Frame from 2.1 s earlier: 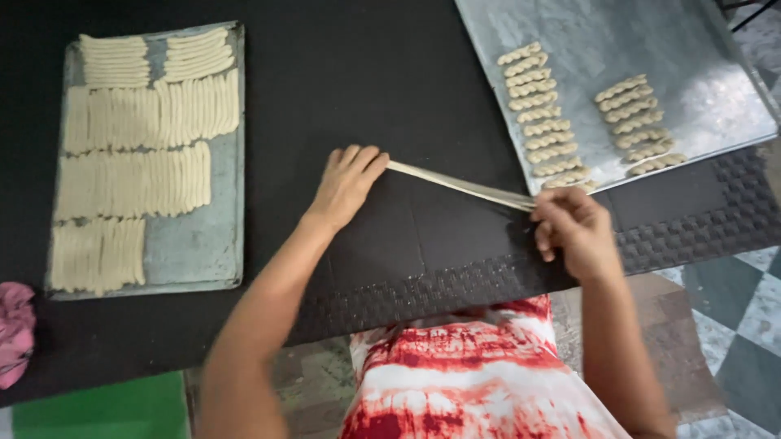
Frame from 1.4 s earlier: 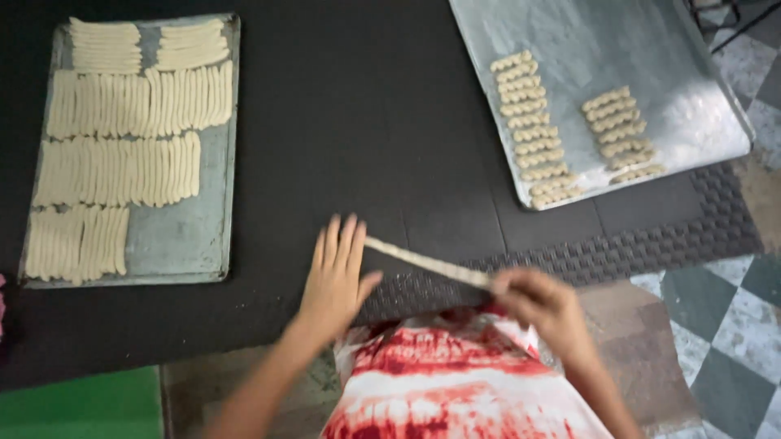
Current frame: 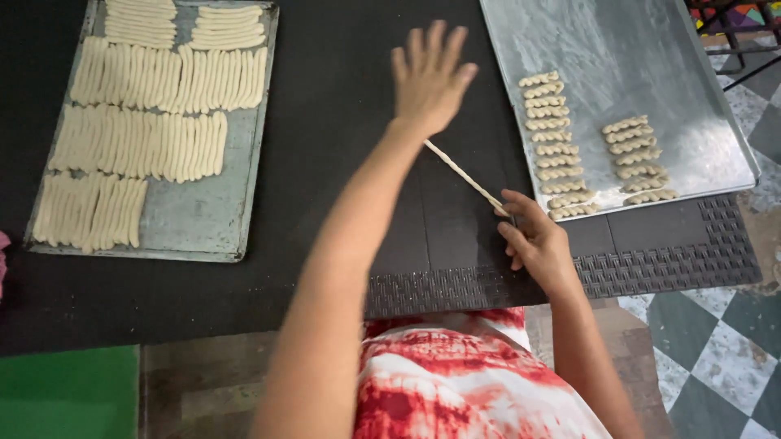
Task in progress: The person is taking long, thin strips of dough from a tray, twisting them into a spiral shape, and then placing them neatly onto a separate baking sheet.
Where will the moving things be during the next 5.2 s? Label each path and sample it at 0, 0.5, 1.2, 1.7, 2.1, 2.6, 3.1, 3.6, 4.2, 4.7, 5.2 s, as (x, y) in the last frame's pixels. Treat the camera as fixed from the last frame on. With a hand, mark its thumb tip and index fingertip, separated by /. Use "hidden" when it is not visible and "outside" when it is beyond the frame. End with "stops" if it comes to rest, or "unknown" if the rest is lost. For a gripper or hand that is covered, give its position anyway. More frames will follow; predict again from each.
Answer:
pale dough strip: (464, 176) (478, 218) (449, 190) (451, 201) (480, 201) (517, 192) (609, 118) (602, 112) (619, 112) stops
pale dough strip: (222, 141) (222, 141) (222, 141) (222, 141) (222, 141) (222, 141) (222, 141) (222, 141) (222, 141) (223, 145) (173, 132)
left hand: (471, 67)/(460, 30) (404, 222)/(405, 183) (452, 186)/(452, 185) (466, 197)/(457, 191) (486, 198)/(488, 193) (541, 195)/(555, 169) (589, 121)/(584, 116) (600, 111)/(589, 105) (387, 243)/(391, 225) (328, 251)/(330, 240) (290, 253)/(291, 230)
right hand: (503, 227)/(505, 193) (560, 241)/(581, 208) (467, 186)/(467, 150) (472, 195)/(478, 158) (493, 187)/(508, 170) (538, 189)/(533, 182) (662, 100)/(664, 92) (638, 99)/(632, 102) (381, 143)/(373, 135) (228, 116)/(239, 114) (179, 117)/(188, 113)

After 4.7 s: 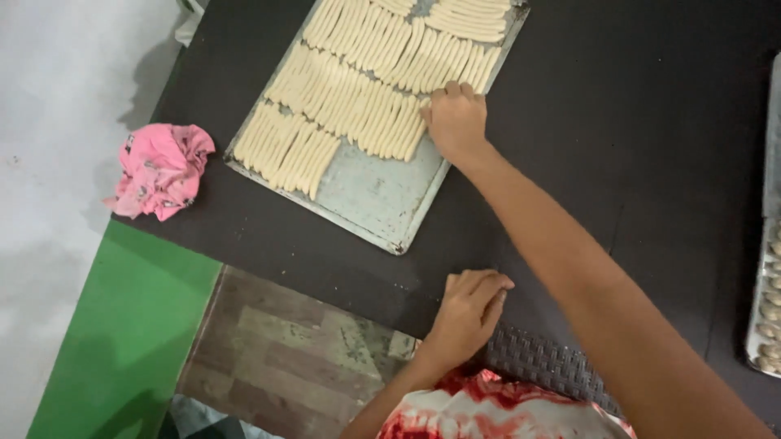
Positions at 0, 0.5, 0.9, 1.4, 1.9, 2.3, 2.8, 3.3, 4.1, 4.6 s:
pale dough strip: (417, 134) (424, 129) (536, 242) (713, 319) (702, 280) outside outside outside (678, 286) (641, 379)
left hand: (500, 294)/(510, 286) (467, 283)/(482, 264) (493, 227)/(519, 226) (528, 255)/(540, 248) (511, 209)/(508, 208) (757, 296)/(755, 295) outside outside (616, 170)/(632, 153) (539, 306)/(557, 279)
right hand: (429, 105)/(440, 107) (423, 110)/(434, 110) (558, 214)/(550, 187) unknown

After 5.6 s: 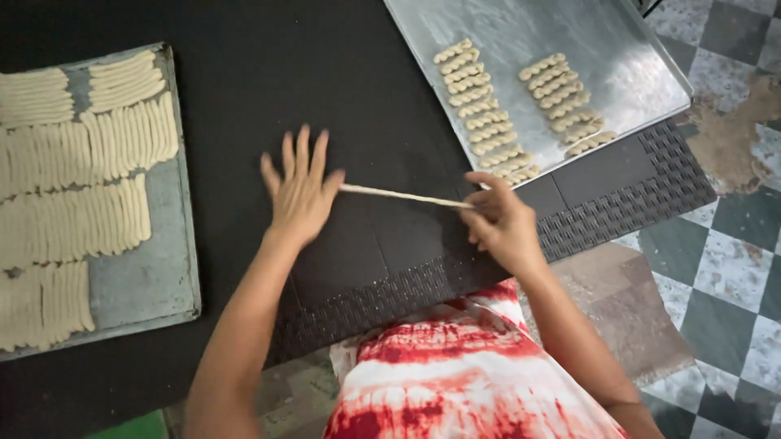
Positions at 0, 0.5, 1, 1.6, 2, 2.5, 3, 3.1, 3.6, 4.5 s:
pale dough strip: (405, 196) (383, 208) (394, 194) (410, 160) (484, 101) (542, 43) hidden hidden hidden (538, 55)
pale dough strip: hidden hidden (144, 202) (144, 202) (144, 202) (144, 202) (144, 202) (144, 202) (144, 202) (198, 232)
left hand: (342, 174)/(324, 135) (333, 211)/(338, 200) (384, 189)/(392, 184) (409, 158)/(409, 149) (473, 109)/(471, 90) (514, 49)/(518, 46) (448, 136)/(448, 128) (416, 197)/(416, 189) (261, 305)/(258, 294) (193, 251)/(222, 232)
right hand: (467, 216)/(470, 177) (427, 196)/(424, 162) (406, 182)/(400, 145) (412, 155)/(420, 139) (504, 94)/(504, 89) (559, 29)/(566, 26) (502, 74)/(514, 42) (457, 90)/(458, 50) (183, 165)/(171, 170) (197, 192)/(188, 192)

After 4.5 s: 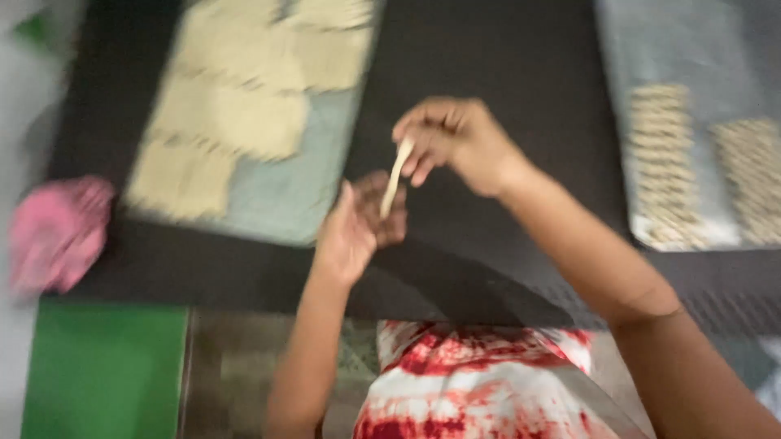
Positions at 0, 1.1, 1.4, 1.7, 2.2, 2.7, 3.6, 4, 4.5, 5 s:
pale dough strip: (395, 177) (539, 214) (596, 190) (645, 205) (589, 196) (556, 204) (562, 190) (566, 204) (542, 228) (597, 224)
left hand: (350, 190)/(377, 183) (421, 180)/(424, 174) (572, 183)/(600, 160) (638, 187)/(651, 176) (510, 151)/(515, 148) (527, 122)/(534, 84) (492, 144)/(509, 135) (519, 136)/(515, 100) (481, 208)/(488, 197) (592, 220)/(604, 209)
right hand: (407, 140)/(396, 138) (704, 198)/(698, 201) (617, 169)/(641, 161) (659, 186)/(637, 189) (666, 232)/(666, 236) (614, 252)/(622, 226) (619, 245)/(621, 226) (628, 254)/(640, 221) (600, 246)/(611, 219) (604, 219)/(622, 182)

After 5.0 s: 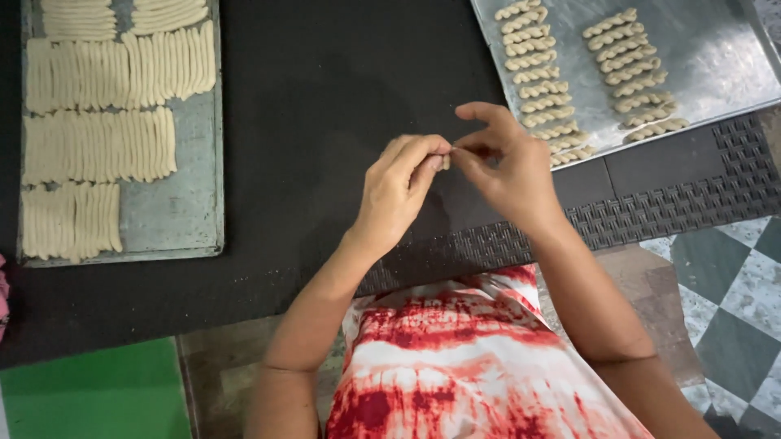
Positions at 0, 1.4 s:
pale dough strip: (444, 161) outside
left hand: (444, 158)/(448, 144) (499, 4)/(484, 2)
right hand: (459, 154)/(459, 113) outside

